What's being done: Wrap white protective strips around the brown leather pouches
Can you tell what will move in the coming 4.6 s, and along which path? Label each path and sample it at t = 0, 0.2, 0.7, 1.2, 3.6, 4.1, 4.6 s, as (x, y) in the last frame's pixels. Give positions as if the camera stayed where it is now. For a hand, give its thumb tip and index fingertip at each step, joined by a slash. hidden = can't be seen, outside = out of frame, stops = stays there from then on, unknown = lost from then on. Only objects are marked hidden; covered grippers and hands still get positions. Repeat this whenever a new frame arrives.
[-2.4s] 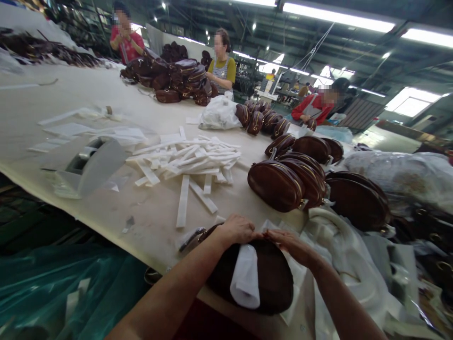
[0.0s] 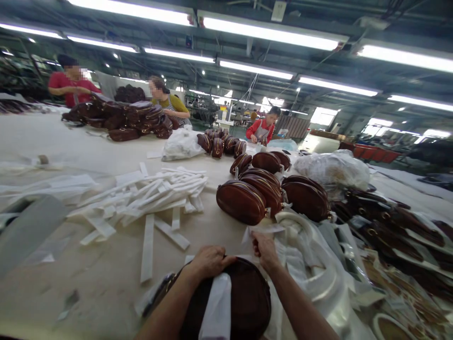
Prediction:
brown leather pouch with white-wrapped handle: (225, 300) (225, 304) (228, 331) (225, 328) (225, 287) stops
white protective strip: (262, 230) (268, 221) (238, 254) (248, 241) (234, 238) (228, 234) (230, 236)
left hand: (235, 256)/(224, 262) (235, 255)/(223, 261) (239, 269)/(234, 246) (237, 268)/(228, 233) (229, 240)/(227, 245) (230, 238)/(227, 240) (225, 241)/(225, 239)
right hand: (250, 228)/(249, 232) (261, 240)/(267, 244) (239, 250)/(240, 252) (254, 234)/(257, 231) (260, 275)/(251, 272) (230, 232)/(230, 234) (234, 241)/(228, 227)

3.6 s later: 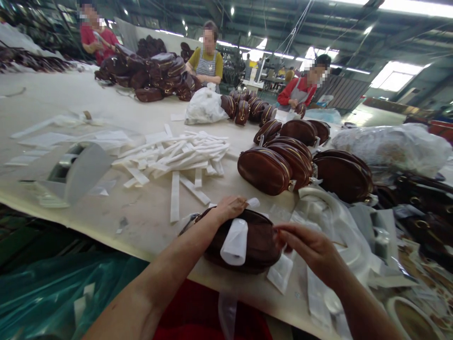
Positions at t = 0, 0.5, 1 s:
right hand: (280, 236)/(269, 232) (250, 196)/(250, 199) (253, 204)/(248, 191)

